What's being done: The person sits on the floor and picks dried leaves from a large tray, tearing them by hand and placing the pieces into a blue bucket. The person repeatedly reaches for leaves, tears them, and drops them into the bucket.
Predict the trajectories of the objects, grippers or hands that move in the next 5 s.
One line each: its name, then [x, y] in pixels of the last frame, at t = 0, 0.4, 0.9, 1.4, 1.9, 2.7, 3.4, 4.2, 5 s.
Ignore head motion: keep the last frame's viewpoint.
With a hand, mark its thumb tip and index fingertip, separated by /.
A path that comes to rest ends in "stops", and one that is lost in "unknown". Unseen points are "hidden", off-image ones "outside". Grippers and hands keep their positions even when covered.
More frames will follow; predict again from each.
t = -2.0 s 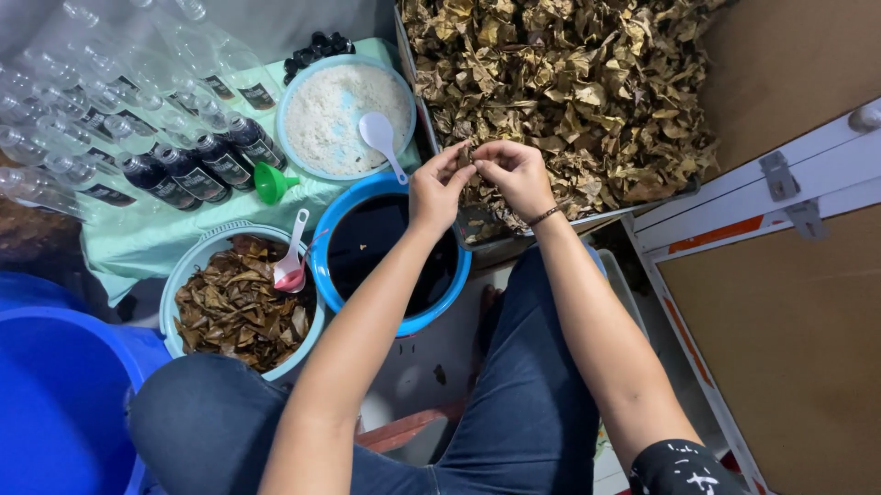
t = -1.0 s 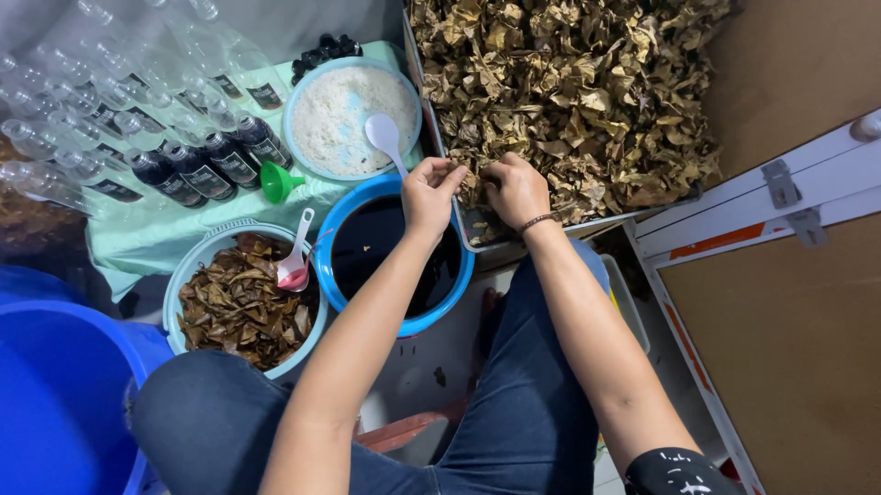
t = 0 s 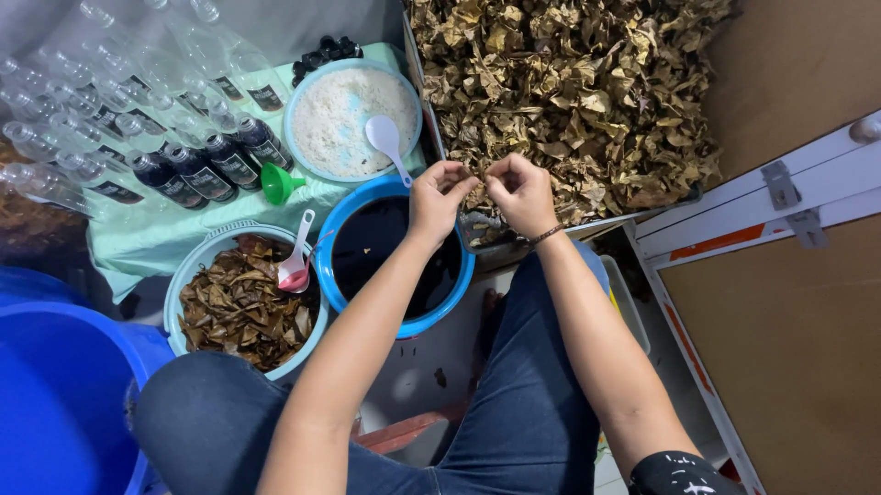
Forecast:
small bunch of dried leaf pieces: [475, 180] [469, 173] [393, 189] [212, 246] [57, 360] outside outside outside outside
left hand: [480, 180]/[468, 169] [478, 185]/[473, 164] [402, 191]/[397, 180] [232, 239]/[222, 237] [81, 344]/[51, 342] outside outside outside outside
right hand: [490, 181]/[489, 177] [480, 186]/[474, 183] [407, 190]/[401, 182] [229, 257]/[196, 240] [44, 379]/[10, 375] outside outside outside outside

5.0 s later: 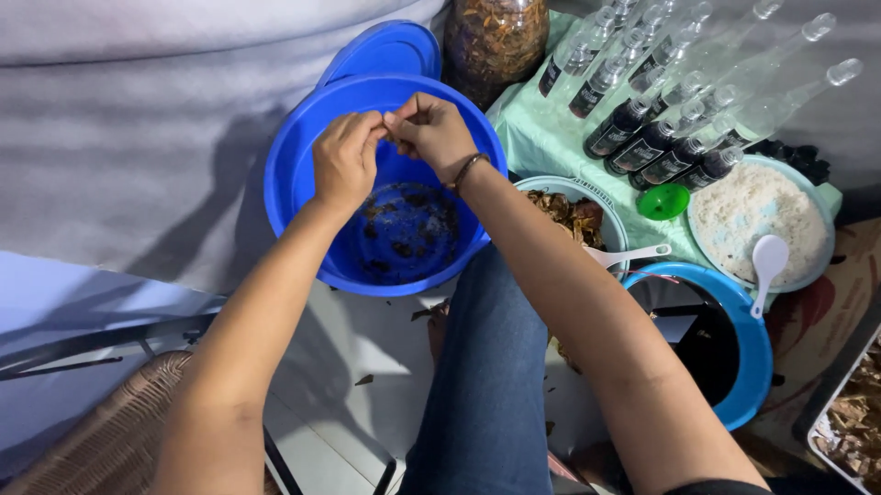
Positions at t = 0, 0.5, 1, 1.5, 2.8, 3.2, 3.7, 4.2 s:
small bunch of dried leaf pieces: [384, 125] [371, 126] [387, 131] [376, 131] [373, 139] [375, 128] stops
left hand: [380, 125]/[381, 119] [368, 117]/[369, 128] [383, 132]/[387, 131] [371, 125]/[377, 134] [365, 133]/[379, 144] [370, 124]/[380, 131] [369, 133]/[372, 133] [369, 133]/[371, 130]
right hand: [388, 116]/[397, 123] [375, 127]/[376, 133] [390, 134]/[394, 132] [377, 137]/[383, 132] [382, 133]/[378, 138] [384, 123]/[378, 123] [375, 131]/[372, 130] [374, 130]/[375, 128]

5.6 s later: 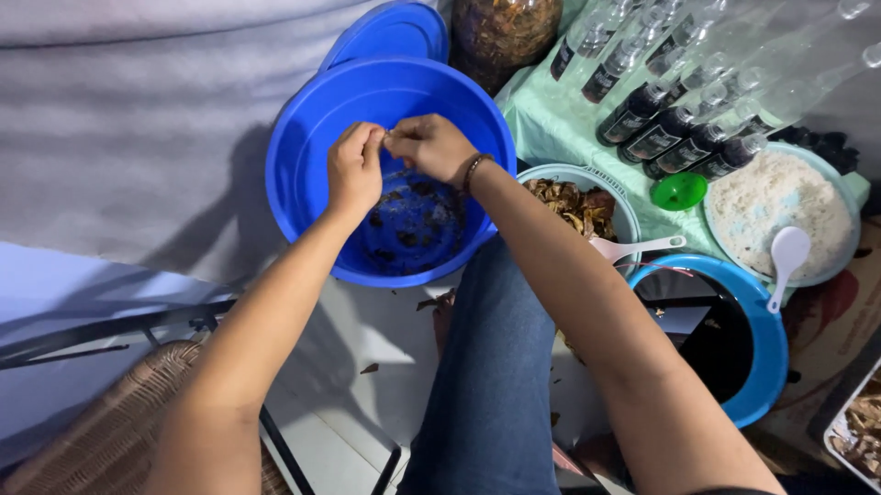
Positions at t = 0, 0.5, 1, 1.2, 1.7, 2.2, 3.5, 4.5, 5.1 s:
left hand: [381, 128]/[387, 140] [375, 181]/[359, 173] [507, 170]/[505, 148] [604, 210]/[612, 186] [710, 292]/[716, 273] [823, 330]/[834, 313] outside outside outside
right hand: [388, 146]/[392, 157] [462, 174]/[458, 166] [758, 313]/[756, 298] [880, 382]/outside [878, 367]/outside outside outside outside outside

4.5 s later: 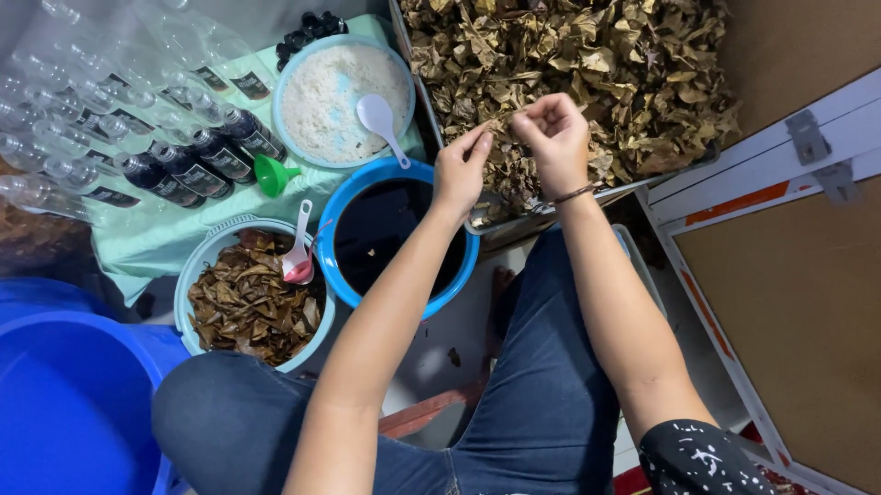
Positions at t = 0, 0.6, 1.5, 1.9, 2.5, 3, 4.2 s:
small bunch of dried leaf scraps and stems: [491, 127] [479, 125] [447, 127] [479, 131] [470, 128] [458, 132] [451, 133]
left hand: [490, 139]/[488, 124] [481, 132]/[471, 122] [454, 136]/[445, 117] [479, 142]/[471, 122] [475, 137]/[463, 125] [464, 136]/[451, 127] [459, 137]/[445, 127]
right hand: [517, 120]/[528, 114] [492, 135]/[484, 118] [487, 177]/[489, 168] [491, 132]/[493, 122] [497, 126]/[489, 118] [490, 159]/[498, 147] [522, 132]/[526, 131]

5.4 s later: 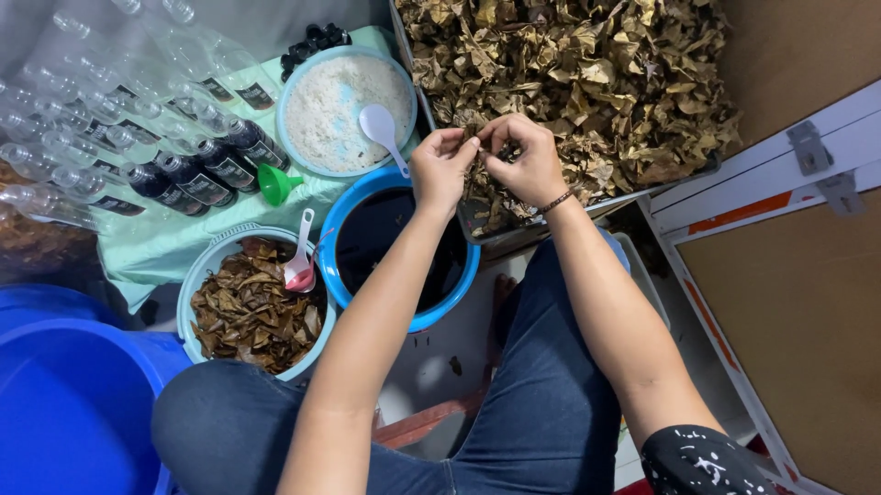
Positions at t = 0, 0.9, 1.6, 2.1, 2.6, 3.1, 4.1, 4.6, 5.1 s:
small bunch of dried leaf scraps and stems: [475, 139] [448, 132] [448, 133] [449, 134] [448, 136] [461, 137] [480, 133] [457, 132] [456, 132]
left hand: [477, 140]/[461, 131] [454, 141]/[443, 126] [451, 144]/[442, 126] [453, 143]/[444, 127] [452, 146]/[444, 130] [464, 150]/[458, 131] [486, 140]/[473, 130] [462, 134]/[447, 126] [462, 134]/[446, 125]
right hand: [483, 154]/[495, 155] [511, 131]/[507, 124] [517, 154]/[509, 146] [510, 161]/[509, 160] [522, 149]/[522, 136] [511, 133]/[512, 125] [486, 140]/[490, 132] [500, 202]/[497, 193] [493, 182]/[492, 174]

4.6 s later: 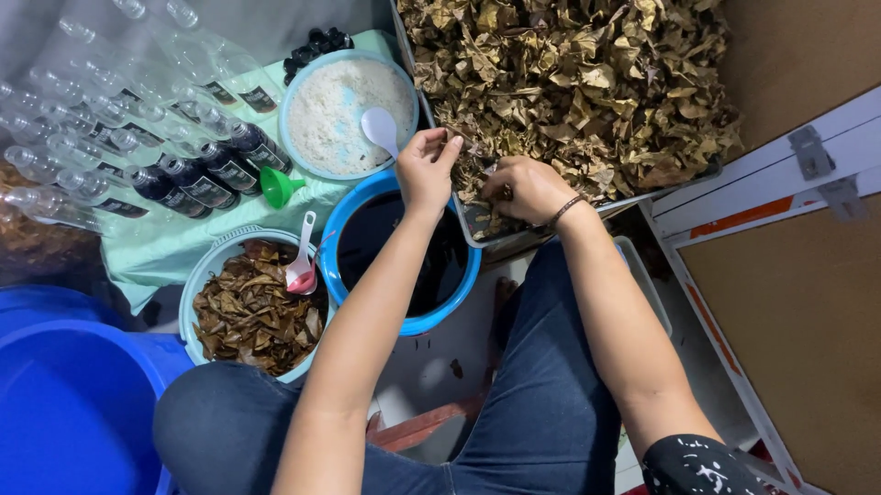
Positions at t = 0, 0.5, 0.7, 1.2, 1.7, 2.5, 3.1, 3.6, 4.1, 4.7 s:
small bunch of dried leaf scraps and stems: [456, 138] [454, 138] [455, 140] [471, 148] [435, 144] [134, 279] outside outside outside outside
left hand: [461, 140]/[445, 132] [461, 140]/[445, 131] [460, 142]/[444, 132] [477, 155]/[466, 138] [443, 160]/[431, 153] [144, 271]/[133, 274] outside outside outside outside
right hand: [498, 207]/[495, 198] [491, 187]/[490, 180] [496, 162]/[494, 156] [483, 152]/[490, 150] [439, 162]/[441, 159] [128, 289]/[110, 296] [28, 398]/[2, 401] [17, 431]/[5, 429] outside outside

